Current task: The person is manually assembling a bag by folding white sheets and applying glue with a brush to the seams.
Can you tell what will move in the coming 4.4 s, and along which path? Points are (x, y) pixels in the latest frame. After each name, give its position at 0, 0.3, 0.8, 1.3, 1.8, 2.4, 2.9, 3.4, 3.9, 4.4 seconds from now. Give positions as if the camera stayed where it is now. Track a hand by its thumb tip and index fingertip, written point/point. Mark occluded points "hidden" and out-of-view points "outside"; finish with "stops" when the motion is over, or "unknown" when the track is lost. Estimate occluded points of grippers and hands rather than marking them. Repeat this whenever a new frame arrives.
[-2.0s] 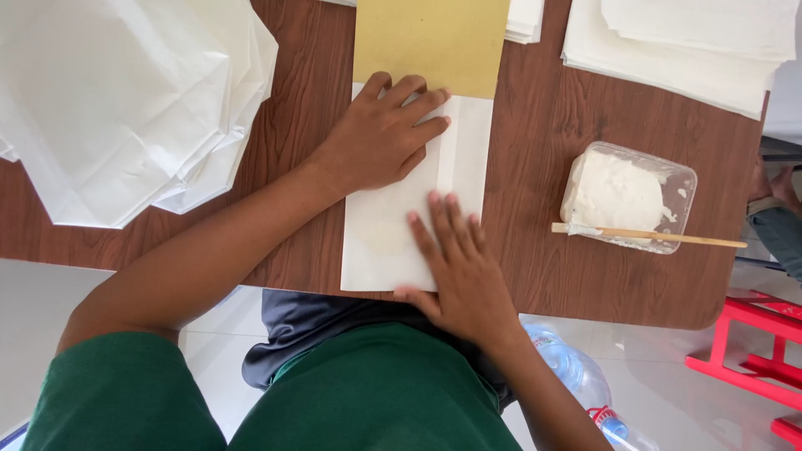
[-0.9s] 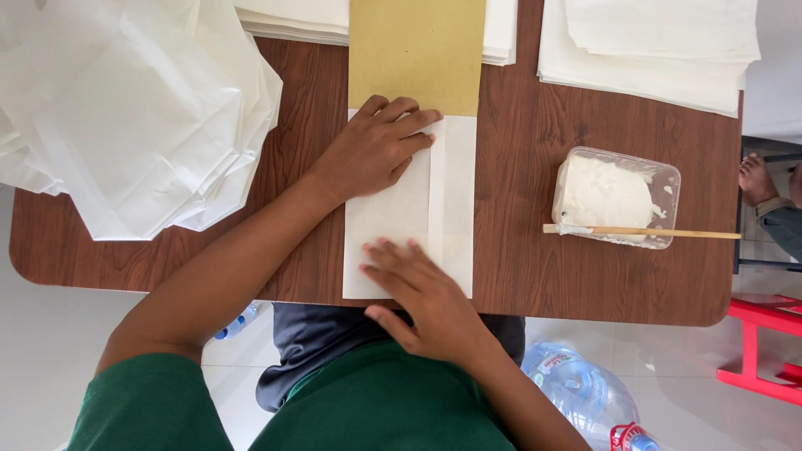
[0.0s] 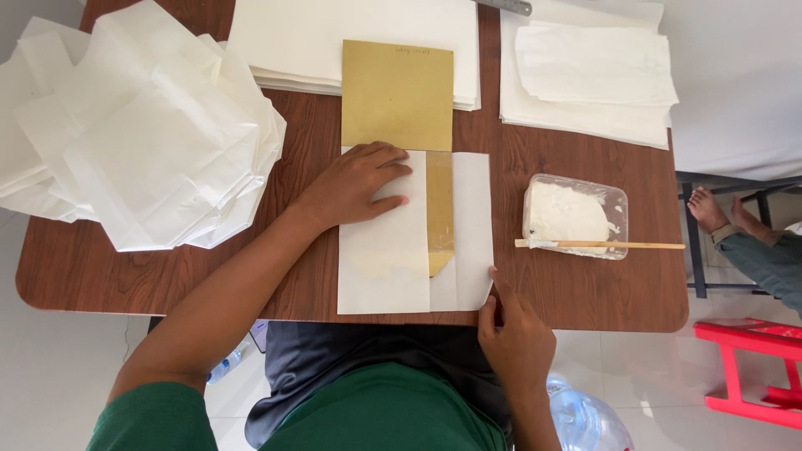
wooden glue brush: (599, 244) (599, 244) (600, 245) (605, 233) (735, 172) (734, 178) (728, 185) (718, 182) (673, 173) (618, 161)
folded white paper sheet: (411, 233) (413, 234) (399, 236) (399, 229) (406, 228) (426, 225) (431, 227) (424, 227) (419, 227) (416, 232)
left hand: (404, 198)/(406, 174) (406, 214)/(406, 175) (418, 222)/(428, 182) (428, 229)/(441, 181) (425, 195)/(421, 158) (420, 187)/(427, 158) (423, 191)/(430, 159) (417, 202)/(425, 161) (413, 240)/(418, 163) (414, 266)/(417, 167)
right hand: (496, 300)/(494, 271) (534, 313)/(529, 288) (616, 236)/(614, 262) (618, 225)/(616, 240) (788, 150)/(770, 160) (678, 160)/(655, 193) (683, 163)/(665, 201) (708, 172)/(689, 194) (726, 159)/(699, 171) (654, 150)/(617, 158)

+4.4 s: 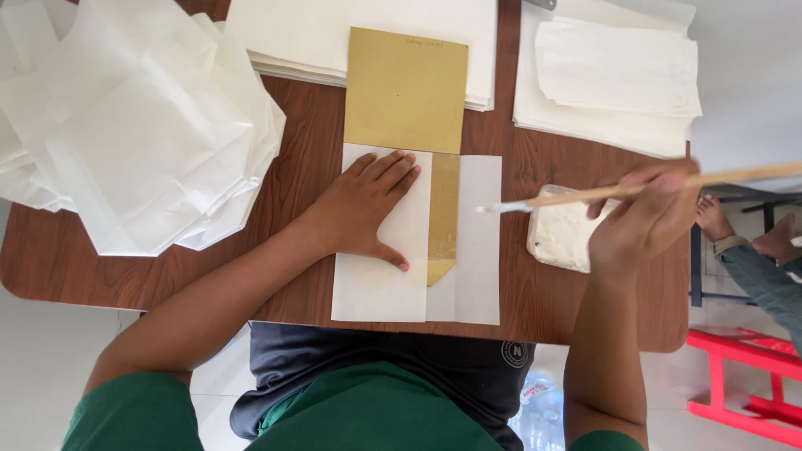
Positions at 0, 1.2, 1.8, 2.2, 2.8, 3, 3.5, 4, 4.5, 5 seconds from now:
wooden glue brush: (633, 189) (522, 259) (492, 254) (539, 191) (496, 246) (518, 245) (534, 187) (516, 246) (537, 192) (507, 243)
right hand: (674, 181)/(631, 182) (490, 254)/(499, 264) (472, 258)/(475, 237) (499, 197)/(484, 213) (468, 237)/(474, 222) (477, 234)/(471, 229) (490, 178)/(479, 193) (474, 238)/(471, 233) (488, 182)/(478, 198) (469, 233)/(469, 222)

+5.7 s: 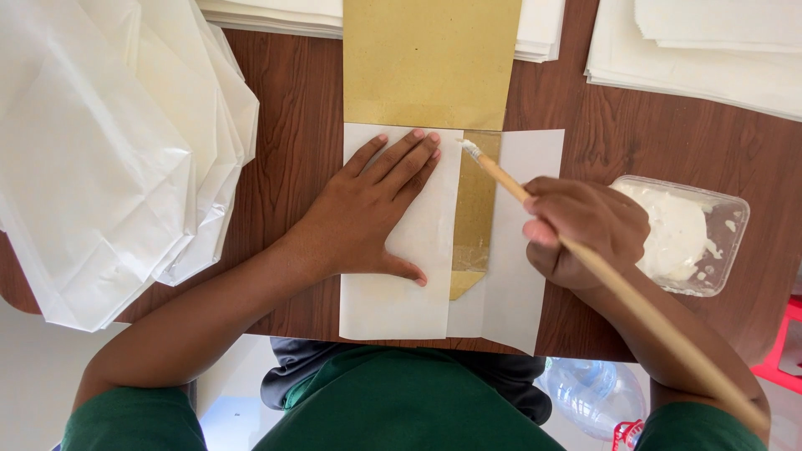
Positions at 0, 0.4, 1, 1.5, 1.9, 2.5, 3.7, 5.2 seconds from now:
wooden glue brush: (589, 261) (607, 228) (595, 232) (597, 221) (603, 228) (612, 220) outside outside
right hand: (535, 233)/(536, 218) (561, 216)/(546, 198) (550, 213)/(540, 191) (538, 200)/(533, 186) (562, 213)/(552, 185) (542, 202)/(533, 191) outside outside

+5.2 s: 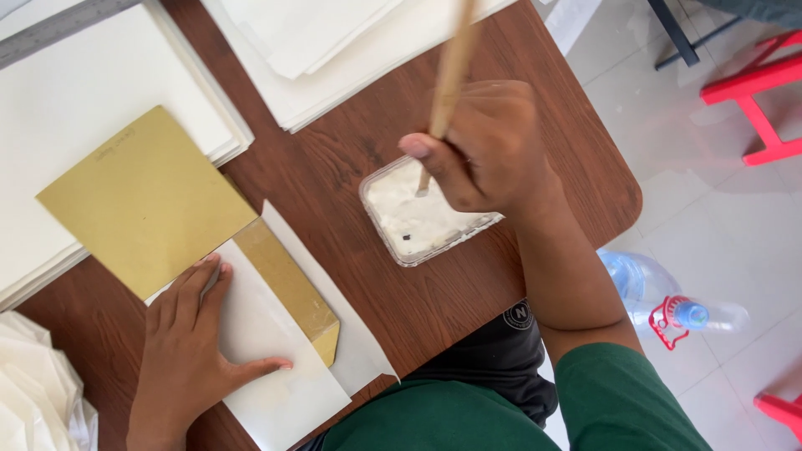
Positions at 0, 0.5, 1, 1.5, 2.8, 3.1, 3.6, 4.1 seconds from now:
wooden glue brush: (445, 100) (393, 239) (336, 275) (319, 390) (359, 343) (342, 297) (350, 321) (325, 278)
folded white paper sheet: (276, 338) (271, 327) (270, 325) stops
left hand: (290, 366)/(223, 269) (294, 370)/(220, 270) (302, 375)/(218, 271) stops
right hand: (411, 136)/(445, 163) (422, 220)/(417, 215) (298, 292)/(330, 290) (313, 441)/(352, 383) (316, 370)/(358, 347) (308, 303)/(323, 294) (329, 332)/(339, 308) (303, 288)/(319, 292)

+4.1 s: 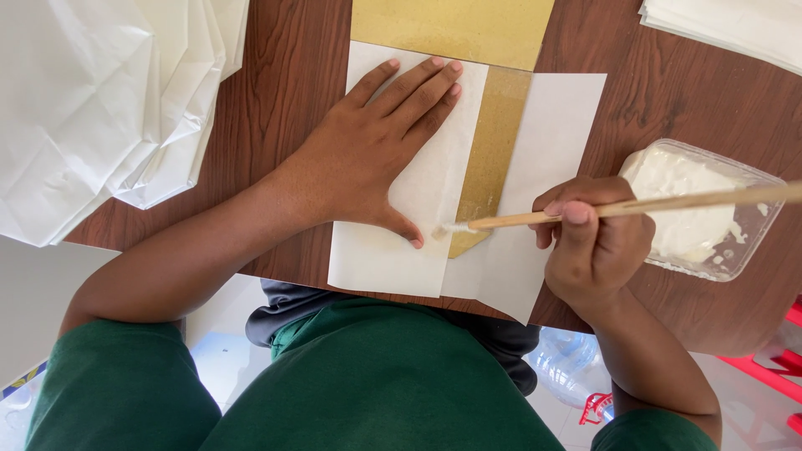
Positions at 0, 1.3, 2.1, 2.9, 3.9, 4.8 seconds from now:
wooden glue brush: (608, 210) (623, 305) (601, 235) outside outside outside
left hand: (425, 252)/(456, 86) (426, 256)/(458, 88) (424, 253)/(460, 86) (442, 195)/(468, 97) (442, 168)/(469, 107) (421, 225)/(472, 96)
right hand: (583, 200)/(559, 209) (586, 299)/(560, 281) (538, 265)/(510, 264) outside outside outside

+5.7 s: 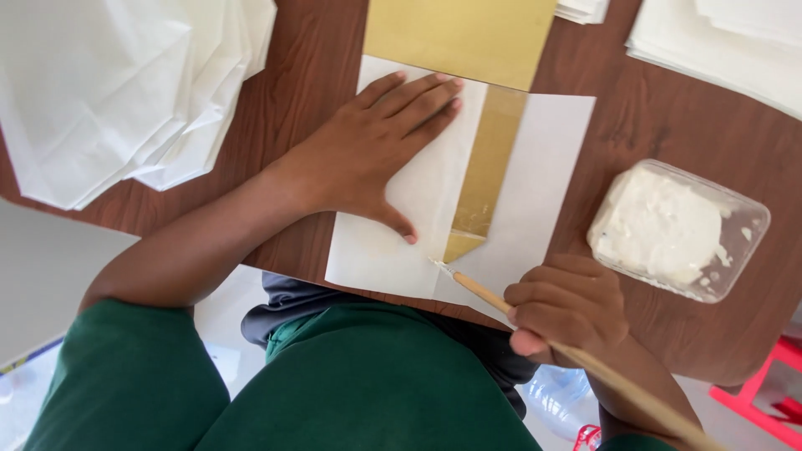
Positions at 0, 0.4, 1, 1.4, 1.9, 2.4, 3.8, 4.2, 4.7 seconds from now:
wooden glue brush: (570, 352) (571, 344) (580, 325) (553, 291) (579, 295) (588, 262) (607, 261) (551, 261) (691, 237)
right hand: (517, 349)/(520, 316) (536, 348)/(541, 330) (564, 324)/(559, 316) (479, 295)/(477, 296) (521, 286)/(514, 280) (545, 261)/(524, 255) (653, 258)/(612, 258) (486, 276)/(479, 277) outside/(764, 234)

